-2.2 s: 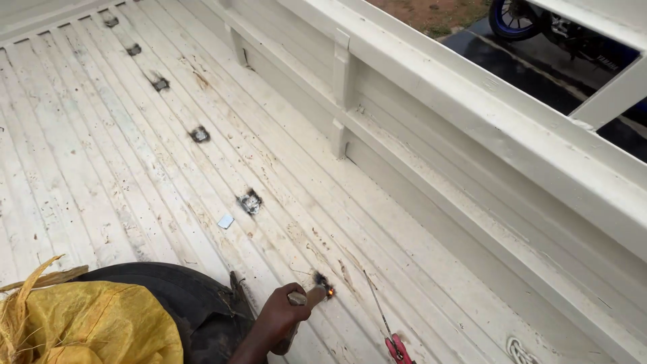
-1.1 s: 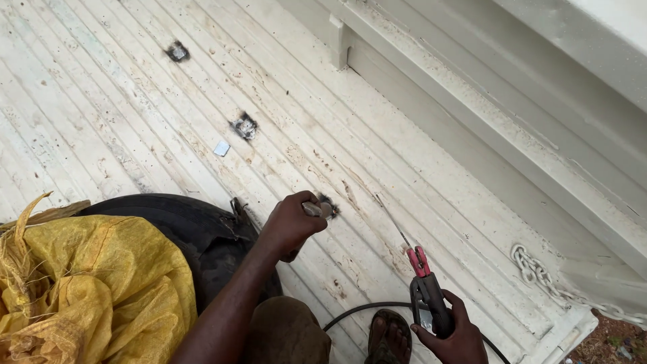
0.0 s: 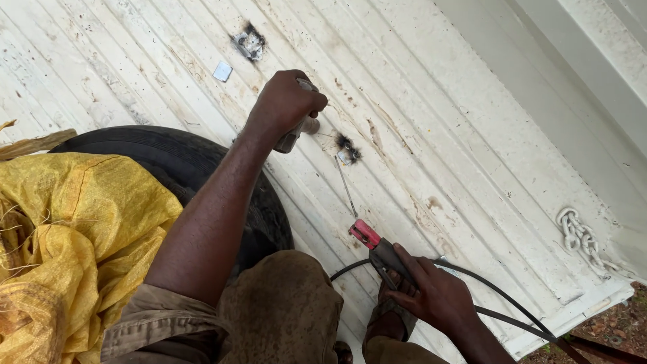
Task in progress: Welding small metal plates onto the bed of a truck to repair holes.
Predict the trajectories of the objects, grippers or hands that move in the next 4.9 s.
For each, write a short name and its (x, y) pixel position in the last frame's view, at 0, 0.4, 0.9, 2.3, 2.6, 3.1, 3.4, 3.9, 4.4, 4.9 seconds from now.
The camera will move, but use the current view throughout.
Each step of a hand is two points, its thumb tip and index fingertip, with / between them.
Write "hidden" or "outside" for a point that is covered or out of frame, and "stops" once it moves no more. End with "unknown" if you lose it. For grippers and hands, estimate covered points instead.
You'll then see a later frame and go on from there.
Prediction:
wooden-handled hammer: (299, 123) (289, 129) stops
red and black electrode holder with welding rod: (384, 255) (382, 255) (386, 251) (392, 265) (390, 262) (394, 261) stops
left hand: (318, 106)/(311, 103) (308, 110)/(303, 104) (309, 110)/(303, 108) (306, 116)/(300, 111) (305, 118)/(300, 112) (305, 113)/(300, 105) (304, 121)/(300, 116) (307, 121)/(304, 118) (302, 109)/(297, 105) (304, 121)/(302, 117)
right hand: (389, 298)/(396, 240) (388, 299)/(394, 243) (386, 297)/(397, 240) (393, 311)/(405, 252) (391, 309)/(403, 251) (392, 308)/(407, 248) stops

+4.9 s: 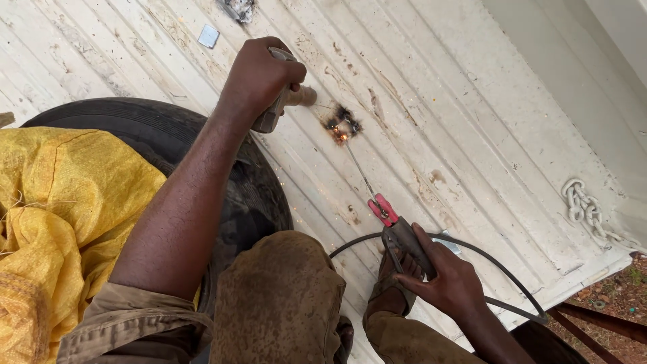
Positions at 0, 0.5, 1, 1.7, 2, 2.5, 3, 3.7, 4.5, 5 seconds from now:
wooden-handled hammer: (282, 98) (281, 99) (280, 99) (282, 99) (281, 98) (287, 100) (289, 103) (312, 152) (322, 178) (322, 178)
red and black electrode holder with welding rod: (400, 234) (400, 234) (401, 234) (413, 232) (409, 230) (423, 219) (463, 288) outside (445, 319) (452, 317)
small rectangular metal plate: (448, 244) (448, 244) (448, 244) (448, 244) (448, 244) (448, 244) (448, 244) (448, 244) (451, 251) (424, 288)
left hand: (300, 89)/(298, 84) (299, 86)/(297, 84) (296, 74)/(290, 68) (300, 79)/(293, 78) (299, 78)/(292, 70) (303, 84)/(297, 74) (301, 94)/(296, 84) (325, 209)/(323, 187) (432, 241)/(423, 220) (407, 283)/(401, 277)
right hand: (396, 283)/(414, 221) (395, 282)/(414, 222) (395, 282)/(415, 220) (402, 277)/(428, 220) (403, 277)/(427, 220) (428, 267)/(442, 229) (460, 331)/(472, 310) outside (425, 338)/(439, 332) (429, 336)/(440, 329)

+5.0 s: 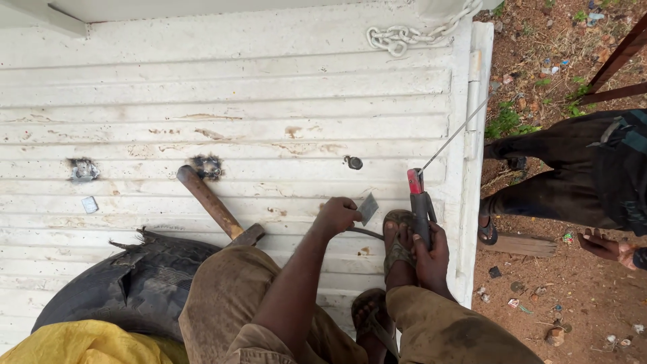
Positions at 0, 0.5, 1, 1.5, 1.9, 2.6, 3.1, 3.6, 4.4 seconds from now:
red and black electrode holder with welding rod: (420, 205) (420, 205) (416, 207) (418, 206) (416, 205) (415, 205) (416, 206) (512, 286) (497, 275)
small rectangular metal plate: (367, 208) (357, 173) (353, 162) (355, 161) (357, 161) (356, 161) (354, 155) stops
left hand: (360, 216)/(356, 216) (345, 175)/(343, 171) (342, 161)/(337, 159) (345, 164)/(337, 162) (349, 167)/(341, 164) (345, 167)/(339, 164) (332, 142)/(324, 136) (260, 238)/(254, 215) (251, 234)/(243, 221)
right hand: (414, 236)/(422, 223) (417, 234)/(424, 220) (416, 237)/(424, 222) (417, 236)/(424, 222) (417, 236)/(423, 222) (415, 236)/(421, 223) (418, 238)/(424, 223) (518, 333)/(540, 302) (521, 307)/(523, 294)

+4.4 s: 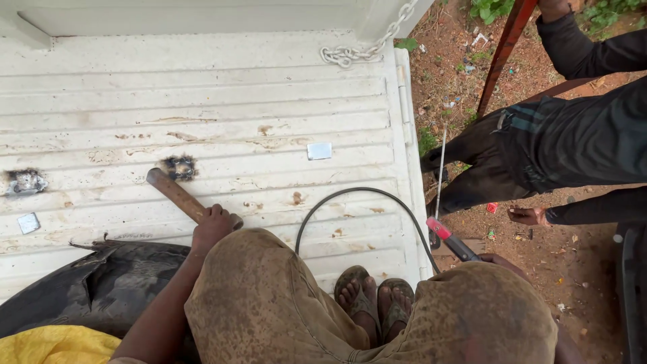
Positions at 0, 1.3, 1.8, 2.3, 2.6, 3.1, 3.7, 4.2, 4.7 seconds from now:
wooden-handled hammer: (192, 207) (260, 196) (261, 194) (283, 183) (284, 190) (288, 186) stops
red and black electrode holder with welding rod: (454, 244) (408, 182) (425, 151) (412, 156) (396, 161) (415, 158) (415, 153) (410, 166) (411, 133)
left hand: (233, 227)/(224, 215) (270, 196)/(260, 189) (274, 193)/(262, 186) (299, 196)/(289, 184) (293, 204)/(286, 194) (301, 198)/(293, 187) stops
right hand: (478, 265)/(476, 255) (393, 221)/(397, 224) (407, 184)/(406, 189) (392, 198)/(405, 204) (386, 199)/(396, 208) (407, 200)/(397, 208) (392, 195)/(396, 211) (389, 207)/(395, 223) (358, 174)/(357, 160)

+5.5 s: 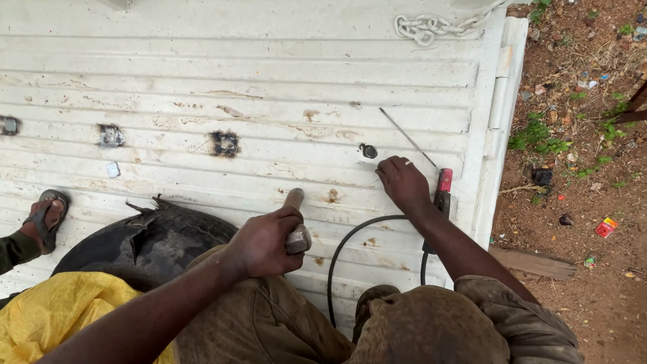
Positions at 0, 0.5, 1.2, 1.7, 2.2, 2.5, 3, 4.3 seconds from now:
small rectangular metal plate: (370, 165) (367, 146) (366, 150) stops
right hand: (377, 175)/(382, 172) (379, 145)/(381, 141) (374, 162)/(375, 140) (375, 162)/(374, 141) (379, 164)/(374, 140) (381, 161)/(377, 145) (375, 143)/(364, 138) (377, 169)/(383, 145)

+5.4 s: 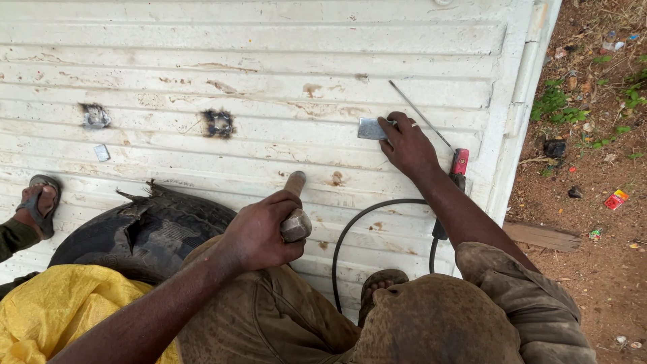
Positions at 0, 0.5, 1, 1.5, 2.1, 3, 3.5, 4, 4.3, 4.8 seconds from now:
wooden-handled hammer: (294, 204) (294, 204) (294, 203) (295, 203) (297, 207) (365, 166) (368, 173) stops
red and black electrode holder with welding rod: (456, 182) (456, 182) (456, 182) (456, 182) (456, 182) (456, 182) (456, 182) (491, 237) (488, 263) (455, 250)
left hand: (299, 244)/(298, 218) (300, 243)/(299, 219) (299, 244)/(298, 219) (299, 243)/(299, 218) (301, 235)/(298, 212) (372, 193)/(364, 168) (374, 201)/(365, 175) (375, 204)/(366, 180) (376, 202)/(367, 179) (371, 202)/(363, 176)
right hand: (382, 144)/(381, 119) (383, 142)/(383, 118) (385, 141)/(383, 118) (384, 140)/(384, 117) (480, 261)/(474, 253) (461, 267)/(461, 258) (450, 232)/(461, 226) (474, 263)/(486, 242) (491, 292)/(495, 260) (437, 279)/(473, 237)

